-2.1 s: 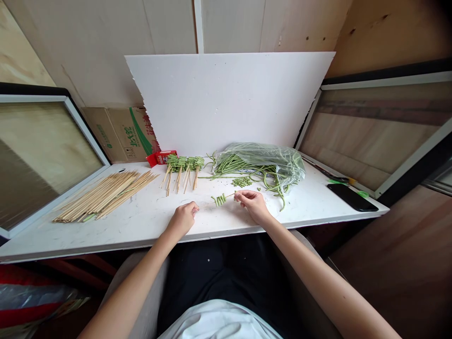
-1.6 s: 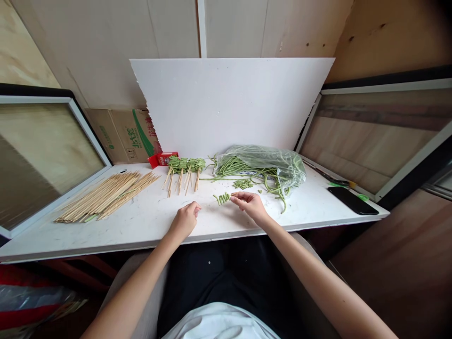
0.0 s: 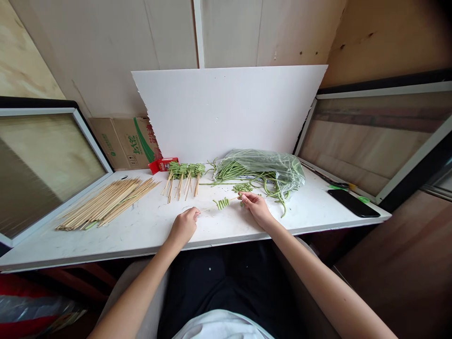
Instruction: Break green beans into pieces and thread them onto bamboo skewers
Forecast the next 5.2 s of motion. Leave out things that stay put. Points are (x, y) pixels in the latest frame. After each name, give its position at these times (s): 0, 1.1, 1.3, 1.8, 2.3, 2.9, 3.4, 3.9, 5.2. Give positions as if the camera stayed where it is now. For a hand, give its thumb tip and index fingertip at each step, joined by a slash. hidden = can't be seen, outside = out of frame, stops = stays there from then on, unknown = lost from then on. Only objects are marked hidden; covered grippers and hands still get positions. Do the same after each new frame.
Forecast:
short green bean piece: (240, 197) (240, 198) (240, 198) (241, 198) (239, 197) (238, 197) (230, 203) hidden hidden
right hand: (242, 196)/(238, 196) (240, 197)/(239, 199) (240, 198)/(239, 200) (240, 196)/(238, 198) (241, 196)/(239, 199) (240, 196)/(238, 197) (231, 201)/(233, 207) (243, 191)/(238, 199) (241, 197)/(240, 197)

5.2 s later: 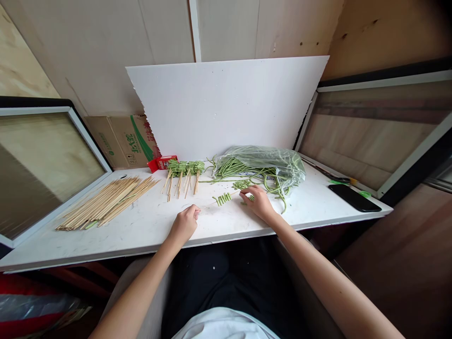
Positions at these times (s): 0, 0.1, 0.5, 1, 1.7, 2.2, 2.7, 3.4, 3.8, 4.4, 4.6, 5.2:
short green bean piece: (241, 193) (242, 191) (241, 191) (241, 191) (239, 193) (238, 194) (239, 194) (238, 196) (233, 198) hidden hidden hidden
right hand: (241, 194)/(240, 194) (242, 191)/(242, 189) (242, 192)/(240, 190) (242, 192)/(239, 192) (241, 192)/(238, 194) (240, 193)/(237, 196) (240, 192)/(238, 196) (239, 193)/(237, 197) (236, 197)/(235, 200) (242, 197)/(241, 197) (241, 202)/(241, 203) (242, 195)/(240, 193)

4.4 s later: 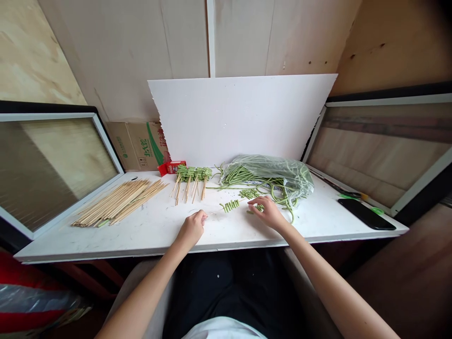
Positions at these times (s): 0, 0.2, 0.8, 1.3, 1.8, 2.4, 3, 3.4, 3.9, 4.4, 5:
short green bean piece: hidden (249, 211) (248, 204) (248, 204) (248, 203) (248, 204) (247, 202) (246, 202) (245, 203) (241, 207) hidden

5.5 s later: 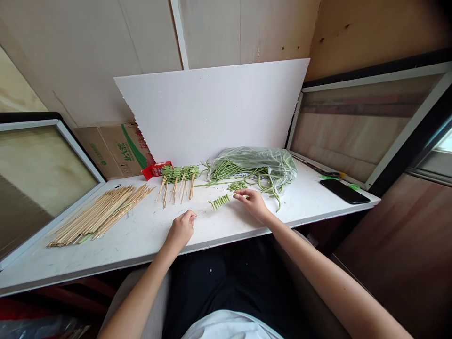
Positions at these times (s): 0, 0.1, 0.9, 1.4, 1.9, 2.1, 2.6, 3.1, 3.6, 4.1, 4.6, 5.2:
right hand: (236, 195)/(234, 195) (236, 194)/(234, 194) (236, 196)/(234, 198) (234, 198)/(234, 201) (235, 195)/(234, 198) (235, 195)/(234, 200) (234, 196)/(234, 201) (235, 198)/(233, 203) (234, 198)/(233, 203) (232, 200)/(232, 204) (244, 193)/(242, 194) (244, 199)/(244, 200)

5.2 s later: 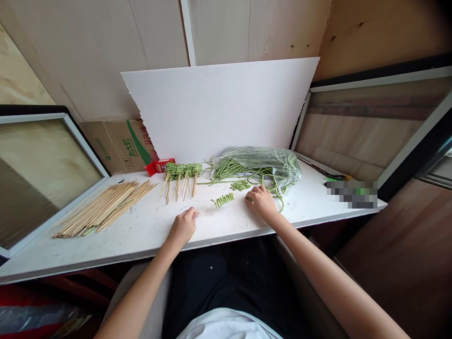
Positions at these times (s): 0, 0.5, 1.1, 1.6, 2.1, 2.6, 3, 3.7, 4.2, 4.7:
short green bean piece: (247, 198) (242, 192) (238, 194) (237, 194) (237, 194) (236, 195) (235, 198) hidden hidden hidden
short green bean piece: hidden hidden hidden hidden hidden hidden hidden (249, 200) (247, 199) (240, 195)
right hand: (248, 198)/(247, 200) (241, 192)/(241, 191) (241, 192)/(238, 196) (240, 193)/(238, 197) (240, 193)/(237, 196) (238, 194)/(236, 198) (237, 196)/(235, 199) (248, 189)/(248, 192) (245, 197)/(247, 200) (241, 193)/(239, 198)

